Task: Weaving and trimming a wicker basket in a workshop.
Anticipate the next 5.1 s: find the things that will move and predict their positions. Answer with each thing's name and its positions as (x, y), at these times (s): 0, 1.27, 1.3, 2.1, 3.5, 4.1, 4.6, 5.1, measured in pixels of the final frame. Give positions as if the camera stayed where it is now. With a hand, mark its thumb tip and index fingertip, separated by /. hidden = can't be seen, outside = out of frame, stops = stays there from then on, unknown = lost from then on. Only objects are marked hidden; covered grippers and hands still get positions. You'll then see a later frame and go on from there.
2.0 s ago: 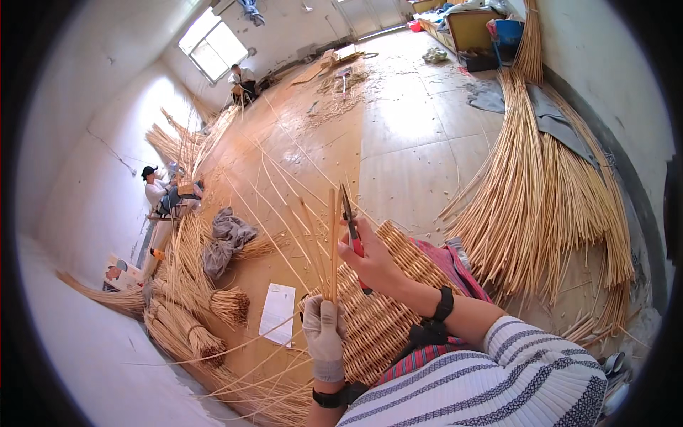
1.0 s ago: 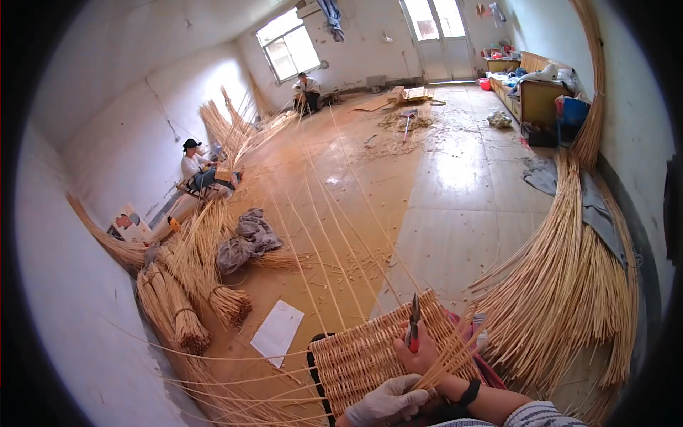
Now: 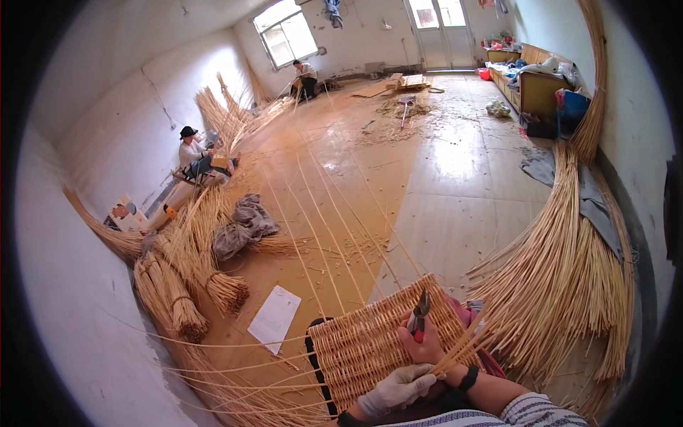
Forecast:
red-handled pruning shears: (419, 317) (428, 286) (431, 281) (396, 266) (388, 267) (387, 270) (380, 271) (384, 275)
bunch of wicker rods: (459, 350) (373, 343) (355, 341) (360, 293) (371, 304) (380, 305) (380, 311) (383, 318)
left hand: (433, 376)/(443, 375) (392, 356)/(398, 353) (370, 345)/(377, 346) (354, 336)/(358, 342) (359, 343)/(367, 349) (363, 346)/(372, 351) (360, 347)/(371, 353) (354, 349)/(367, 356)
right hand: (399, 331)/(405, 317) (404, 302)/(410, 291) (407, 295)/(414, 285) (376, 283)/(383, 279) (370, 286)/(386, 271) (367, 295)/(380, 271) (369, 296)/(384, 276) (375, 297)/(390, 278)

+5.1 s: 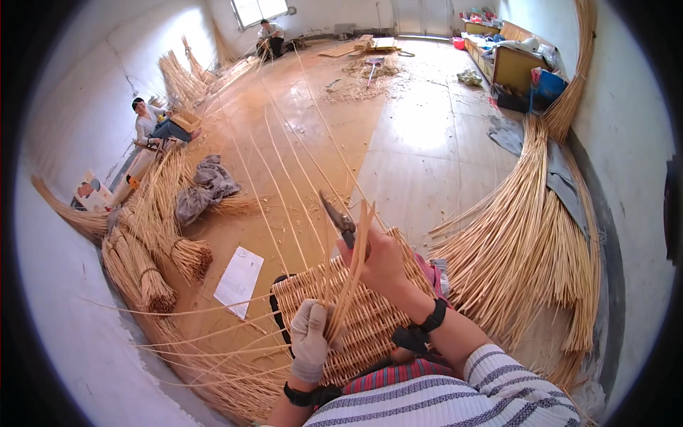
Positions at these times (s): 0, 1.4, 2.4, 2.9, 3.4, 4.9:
red-handled pruning shears: (345, 226) (503, 261) (502, 280) (502, 289) stops
woven wicker panel: (361, 312) (361, 312) (361, 312) (361, 312) (361, 312) (343, 295)
bunch of wicker rods: (346, 272) (373, 265) (344, 245) (345, 227) (343, 207) hidden
left hand: (318, 306)/(331, 313) (343, 293)/(351, 310) (396, 334)/(393, 311) (377, 316)/(379, 304) (349, 281)/(355, 275) (345, 235)/(338, 228)
right hand: (336, 251)/(352, 230) (488, 264)/(505, 240) (412, 253)/(410, 278) (369, 284)/(365, 278) (429, 234)/(430, 232) (592, 396)/(591, 399)

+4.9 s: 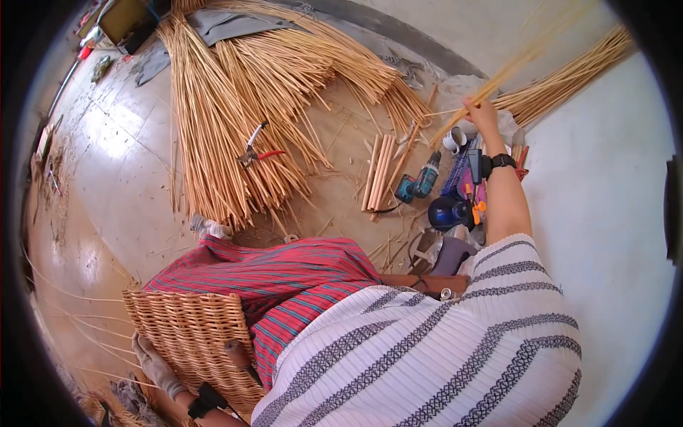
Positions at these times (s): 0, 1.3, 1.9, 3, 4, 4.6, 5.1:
woven wicker panel: (197, 347) (196, 362) (204, 348) (165, 368) (164, 351) stops
bunch of wicker rods: (502, 80) (536, 153) (227, 3) (117, 377) (129, 378) (124, 362) (127, 350)
single wicker rod: hidden hidden hidden (85, 253) (100, 197) (102, 202) (108, 212)
left hand: (139, 337)/(138, 332) (136, 365)/(127, 363) (149, 356)/(138, 360) (145, 359)/(133, 349) (153, 363)/(151, 354) (145, 358)/(136, 353) (148, 354)/(142, 348)
right hand: (463, 101)/(465, 102) (470, 140)/(470, 139) (219, 9)/(220, 21) (121, 300)/(121, 294) (112, 237)/(117, 236) stops

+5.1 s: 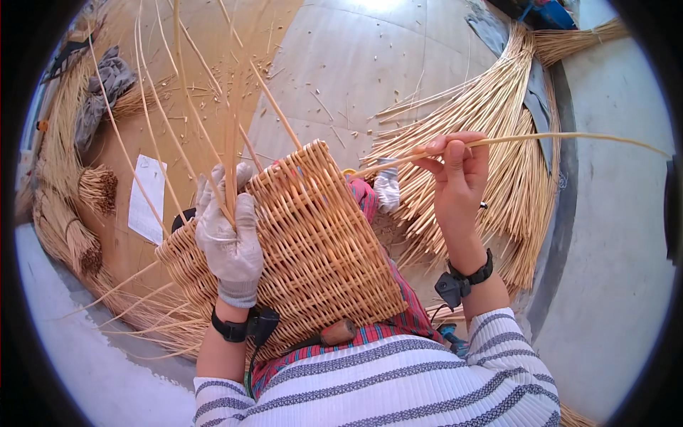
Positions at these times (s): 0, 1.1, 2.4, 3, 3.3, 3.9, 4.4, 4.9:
woven wicker panel: (286, 248) (288, 255) (305, 292) (320, 272) (322, 267) (320, 286) (314, 287) (329, 277)
bunch of wicker rods: (219, 139) (230, 129) (368, 105) (371, 118) (357, 120) (341, 83) (346, 115) (394, 133)
single wicker rod: (496, 140) (503, 124) stops
single wicker rod: hidden hidden (541, 183) (511, 167) (495, 158) (552, 175) stops
single wicker rod: hidden hidden hidden hidden hidden hidden (488, 130) (503, 175)
left hand: (242, 195)/(242, 173) (252, 193)/(250, 172) (345, 179)/(349, 155) (347, 178)/(347, 159) (348, 177)/(349, 159) (320, 178)/(327, 164) (338, 188)/(332, 173) (357, 196)/(357, 183)
right hand: (460, 143)/(452, 139) (433, 135)/(426, 132) (465, 174)/(458, 167) (440, 165)/(435, 161) (409, 171)/(402, 169) (368, 192)/(360, 188) (441, 161)/(442, 148) (439, 191)/(436, 185)

